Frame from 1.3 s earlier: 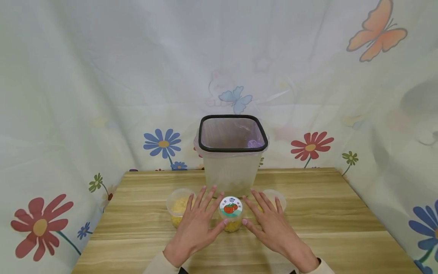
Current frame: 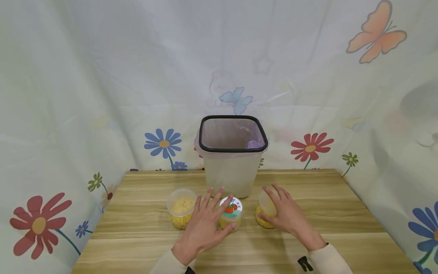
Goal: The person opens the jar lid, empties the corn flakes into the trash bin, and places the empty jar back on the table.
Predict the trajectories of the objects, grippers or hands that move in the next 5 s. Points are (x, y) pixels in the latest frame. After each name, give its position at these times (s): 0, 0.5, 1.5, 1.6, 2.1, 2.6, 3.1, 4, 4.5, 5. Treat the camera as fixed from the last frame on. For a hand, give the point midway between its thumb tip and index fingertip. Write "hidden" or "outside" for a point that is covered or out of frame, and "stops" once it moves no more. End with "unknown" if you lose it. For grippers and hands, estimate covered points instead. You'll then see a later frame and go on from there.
clear plastic jar of corn flakes: (268, 212) (268, 211) (266, 203) (265, 202) (261, 194) (252, 190) (243, 189) (233, 196) (231, 198) (229, 198)
translucent round jar lid: (272, 202) (272, 201) (273, 194) (272, 194) (271, 190) (264, 186) (255, 185) (240, 192) (238, 194) (237, 193)
left hand: (237, 207) (238, 207) (238, 205) (237, 205) (238, 203) (238, 199) (236, 195) (236, 194) (235, 193) (232, 193)
right hand: (263, 199) (263, 196) (266, 190) (266, 189) (264, 185) (256, 180) (248, 180) (234, 187) (232, 188) (230, 189)

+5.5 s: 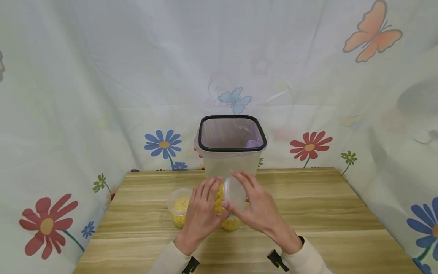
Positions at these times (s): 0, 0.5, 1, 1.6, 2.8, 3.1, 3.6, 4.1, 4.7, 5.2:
translucent round jar lid: (235, 193) (235, 195) (236, 196) (237, 198) (236, 198) (236, 199) (236, 201) (235, 203) (235, 199) (236, 198)
left hand: (230, 191) (230, 193) (231, 194) (232, 196) (231, 198) (231, 199) (231, 200) (230, 202) (231, 199) (230, 198)
right hand: (230, 186) (230, 188) (231, 191) (233, 193) (233, 199) (233, 201) (234, 203) (235, 210) (235, 193) (234, 191)

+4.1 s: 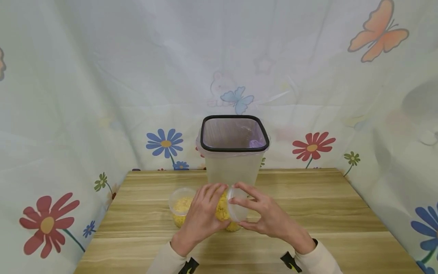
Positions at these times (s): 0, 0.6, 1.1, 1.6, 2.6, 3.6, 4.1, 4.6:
right hand: (237, 211) (238, 193) (236, 192) (236, 196) (238, 206) (239, 192) (238, 196) (239, 202)

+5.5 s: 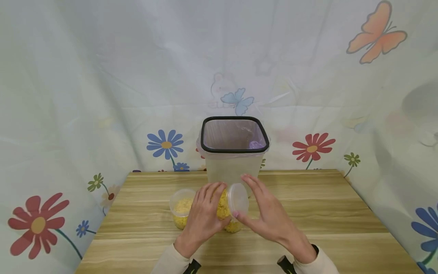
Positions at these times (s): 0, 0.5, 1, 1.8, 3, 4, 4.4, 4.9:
right hand: (239, 193) (236, 192) (235, 197) (235, 203) (234, 195) (234, 202) (234, 187) (234, 189)

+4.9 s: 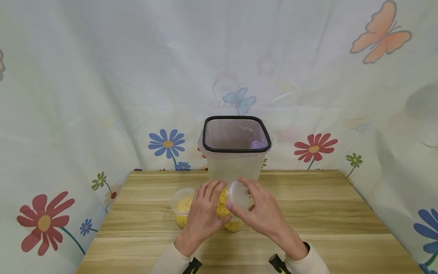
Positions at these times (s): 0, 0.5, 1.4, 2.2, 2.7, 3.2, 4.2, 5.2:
translucent round jar lid: (238, 198) (239, 199) (239, 198) (241, 197) (240, 199) (240, 199) (259, 196) (271, 213)
left hand: (232, 198) (232, 197) (232, 197) (233, 197) (233, 197) (233, 198) (228, 195) (223, 195)
right hand: (235, 190) (235, 199) (235, 193) (236, 188) (235, 195) (236, 202) (254, 194) (265, 209)

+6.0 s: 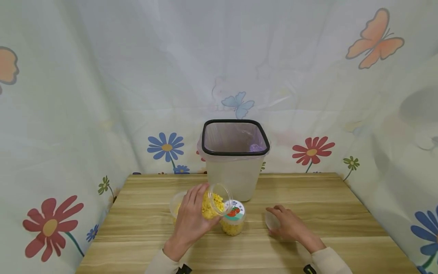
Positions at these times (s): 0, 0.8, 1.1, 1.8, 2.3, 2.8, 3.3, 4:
clear plastic jar of corn flakes: (214, 202) (210, 201) (209, 201) (205, 197) (203, 192) (202, 183) (204, 173) (200, 159)
left hand: (219, 199) (216, 198) (215, 197) (211, 195) (209, 189) (208, 181) (210, 171) (205, 157)
right hand: (270, 218) (272, 219) (270, 214) (263, 210) (259, 204) (260, 191) (258, 172) (258, 152)

